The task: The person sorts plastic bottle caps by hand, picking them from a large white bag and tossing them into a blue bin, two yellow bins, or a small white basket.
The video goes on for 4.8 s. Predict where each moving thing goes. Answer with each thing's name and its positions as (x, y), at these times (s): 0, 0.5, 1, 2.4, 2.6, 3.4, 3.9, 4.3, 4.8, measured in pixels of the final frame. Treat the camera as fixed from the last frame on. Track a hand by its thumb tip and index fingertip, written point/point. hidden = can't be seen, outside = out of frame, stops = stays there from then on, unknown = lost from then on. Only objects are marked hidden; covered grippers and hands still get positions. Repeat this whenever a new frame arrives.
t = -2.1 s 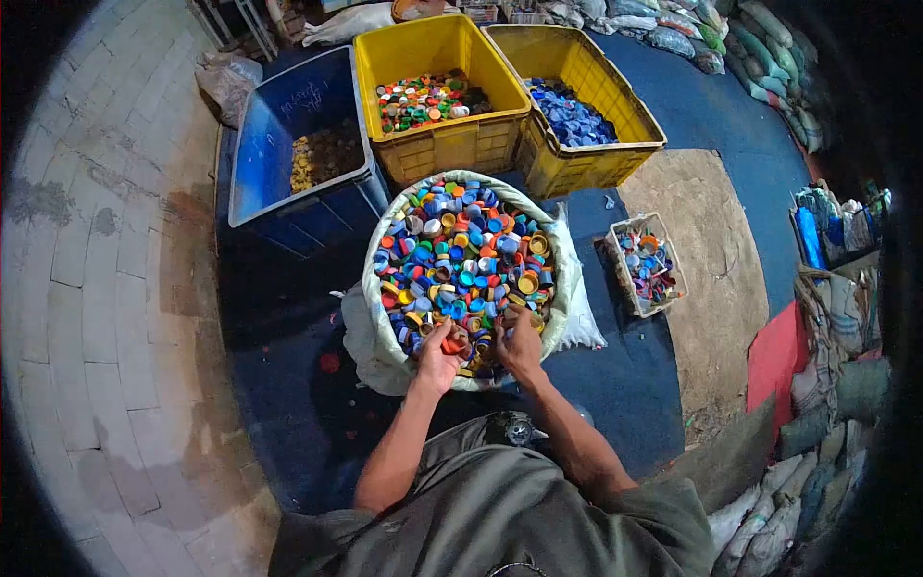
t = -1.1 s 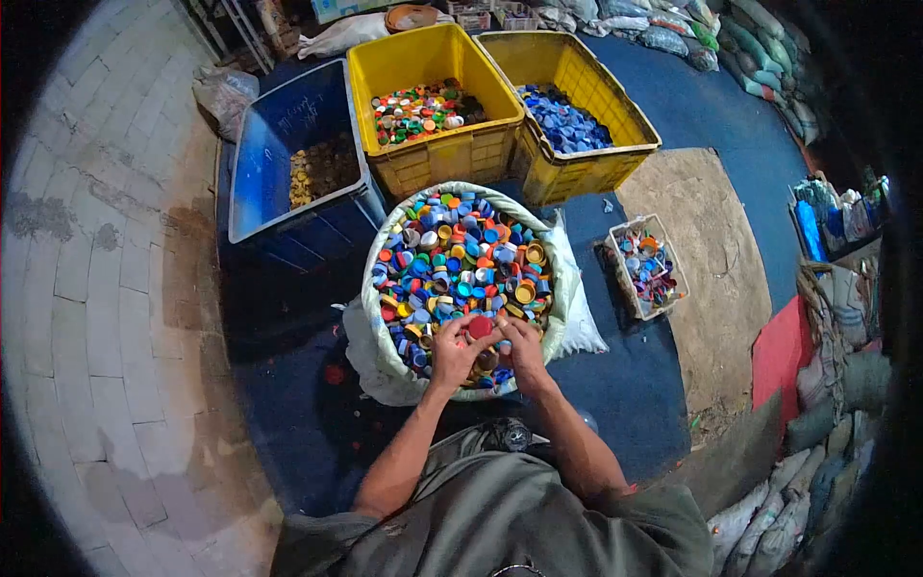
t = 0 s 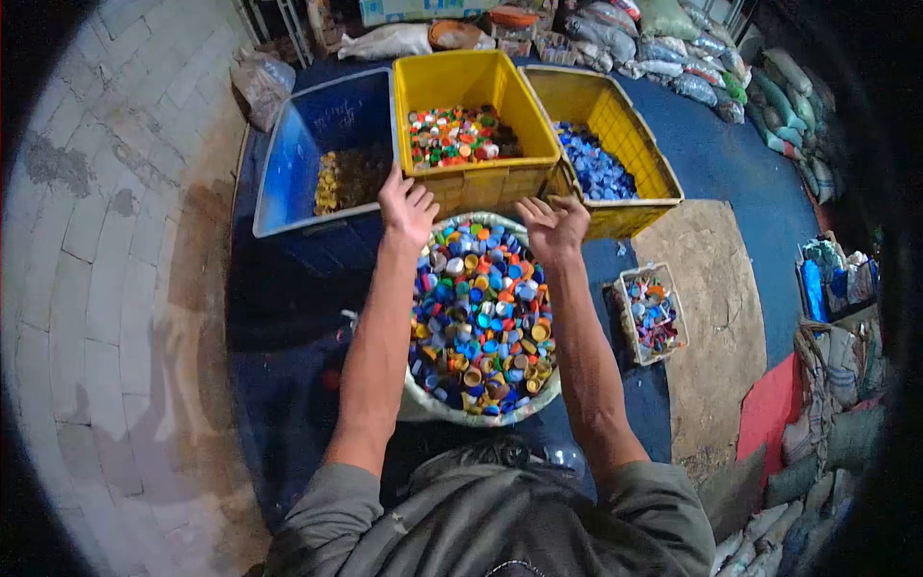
bunch of pale blue caps: hidden hidden hidden (447, 330) (499, 348) hidden hidden (555, 373) (631, 249)
bunch of pale blue caps: hidden hidden hidden hidden hidden (426, 390) (442, 393) (485, 376) (593, 230)
left hand: (395, 162)/(412, 183) (430, 351)/(413, 336) (444, 348)/(428, 324) (420, 386)/(417, 390) (430, 385)/(420, 389) (429, 380)/(426, 377) (440, 374)/(448, 372) (478, 355)/(493, 358) (574, 194)/(599, 215)
right hand: (557, 195)/(542, 193) (542, 377)/(541, 365) (529, 382)/(528, 365) (450, 329)/(457, 332) (511, 345)/(501, 346) (549, 367)/(559, 360) (544, 356)/(558, 340) (560, 372)/(552, 355) (654, 254)/(641, 241)

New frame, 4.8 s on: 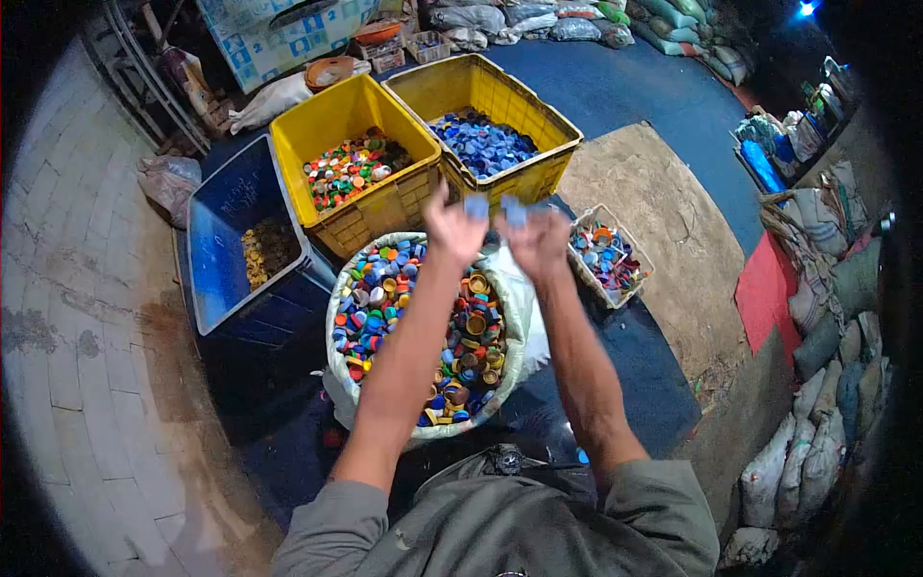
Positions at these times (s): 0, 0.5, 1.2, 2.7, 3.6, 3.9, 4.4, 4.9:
bunch of gold caps: hidden hidden hidden (472, 330) (527, 369) (534, 382) (495, 379) (461, 362)
bunch of gold caps: hidden hidden hidden hidden hidden hidden (448, 342) (411, 398)
left hand: (439, 184)/(477, 192) (383, 280)/(402, 276) (448, 344)/(451, 340) (411, 381)/(410, 381) (476, 354)/(456, 337) (482, 349)/(458, 329) (441, 346)/(436, 331) (396, 389)/(402, 377)
right hand: (539, 206)/(520, 200) (501, 326)/(496, 287) (523, 334)/(520, 309) (474, 332)/(491, 314) (543, 364)/(528, 355) (550, 374)/(538, 365) (493, 365)/(489, 357) (461, 376)/(466, 340)

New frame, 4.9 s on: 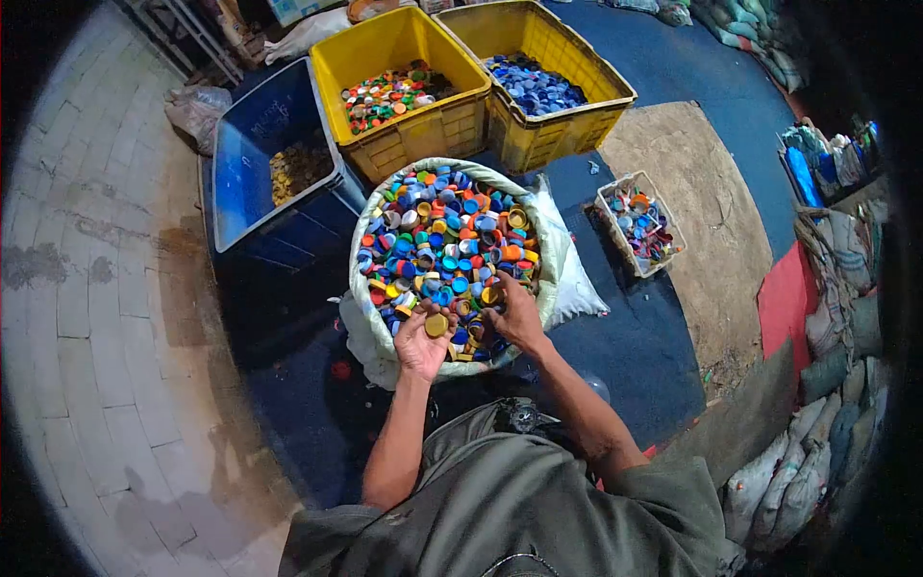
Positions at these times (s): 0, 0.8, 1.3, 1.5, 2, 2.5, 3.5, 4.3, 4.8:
bunch of gold caps: (492, 296) (538, 306) (558, 322) (552, 320) (509, 312) (502, 251) (514, 295) (397, 262) hidden
bunch of gold caps: (436, 326) hidden hidden hidden (441, 306) (404, 318) (413, 308) (344, 268) hidden
left hand: (421, 315)/(428, 303) (477, 305)/(467, 292) (490, 305)/(474, 285) (488, 301)/(476, 284) (431, 298)/(443, 291) (387, 311)/(403, 303) (393, 300)/(410, 292) (317, 266)/(340, 254) (299, 267)/(315, 263)
right hand: (490, 310)/(500, 272) (536, 295)/(533, 280) (575, 312)/(550, 294) (571, 309)/(544, 290) (530, 312)/(499, 289) (495, 247)/(496, 227) (494, 296)/(512, 276) (404, 247)/(391, 252) (437, 194)/(435, 189)

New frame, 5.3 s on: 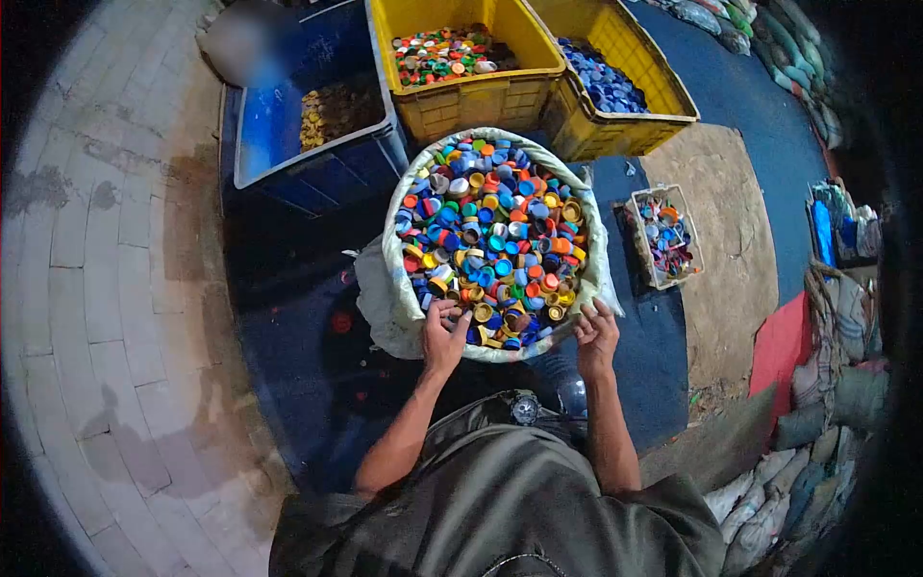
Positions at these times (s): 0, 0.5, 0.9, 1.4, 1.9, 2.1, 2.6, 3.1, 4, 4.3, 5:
bunch of gold caps: hidden hidden (481, 313) (463, 315) (426, 341) hidden hidden hidden (460, 321) (475, 318) (468, 319)
bunch of gold caps: hidden hidden (558, 316) hidden hidden hidden (558, 320) (530, 322) (554, 287) (565, 308) (566, 305)
left hand: (469, 315)/(453, 303) (477, 317)/(455, 298) (480, 314)/(459, 301) (456, 315)/(460, 305) (416, 324)/(424, 329) (445, 323)/(441, 327) (478, 315)/(461, 296) (488, 311)/(468, 298) (461, 298)/(461, 293) (475, 296)/(485, 285) (468, 293)/(479, 290)
right hand: (594, 313)/(594, 301) (576, 314)/(580, 304) (567, 317)/(570, 303) (535, 322)/(545, 303) (481, 309)/(475, 279) (484, 305)/(483, 279) (571, 313)/(563, 301) (513, 330)/(524, 299) (543, 288)/(558, 262) (558, 313)/(579, 283) (564, 296)/(579, 277)

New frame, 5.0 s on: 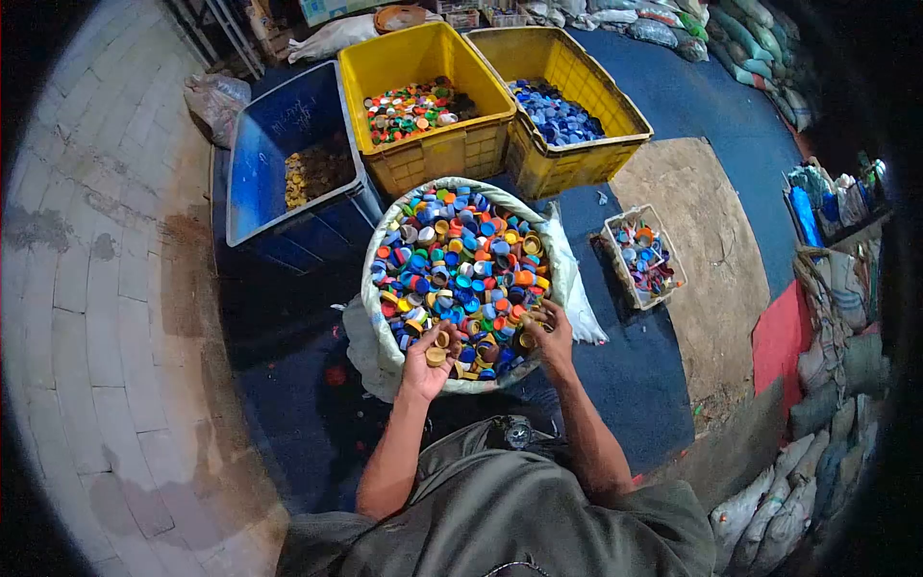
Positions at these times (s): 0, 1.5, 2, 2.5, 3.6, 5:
large pale blue lid: hidden hidden (392, 232) (402, 291) (402, 356) hidden
large green lid: hidden hidden hidden hidden (428, 269) (657, 280)
left hand: (434, 327)/(445, 324) (383, 238)/(372, 229) (396, 235)/(385, 223) (381, 281)/(387, 276) (385, 341)/(393, 339) (651, 207)/(645, 233)
right hand: (527, 321)/(541, 303) (478, 316)/(478, 294) (470, 332)/(473, 315) (443, 278)/(446, 269) (445, 264)/(448, 269) (702, 308)/(696, 303)

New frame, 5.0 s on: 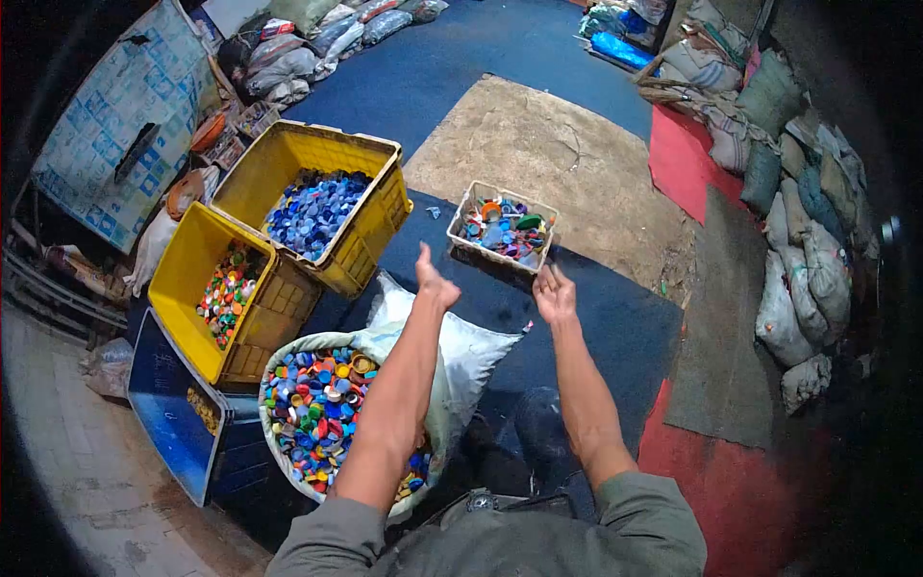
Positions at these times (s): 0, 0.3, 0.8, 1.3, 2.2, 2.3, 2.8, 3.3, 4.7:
bright red cap: hidden hidden (320, 431) (320, 431) (384, 426) (399, 427) (429, 433) hidden (402, 467)
crimson cap: hidden hidden (324, 438) (324, 438) (324, 438) (327, 436) (320, 476) (313, 516) hidden
left hand: (422, 241)/(448, 255) (397, 342)/(423, 338) (351, 492)/(358, 484) (352, 518)/(357, 514) (336, 441)/(316, 440) (339, 435)/(317, 432) (326, 432)/(318, 431) (297, 516)/(301, 506) (321, 489)/(298, 483)
right hand: (557, 266)/(549, 266) (516, 350)/(510, 350) (411, 394)/(412, 384) (329, 438)/(309, 426) (383, 430)/(376, 418) (401, 428)/(389, 417) (421, 417)/(413, 425) (370, 451)/(383, 452) (376, 458)/(377, 458)

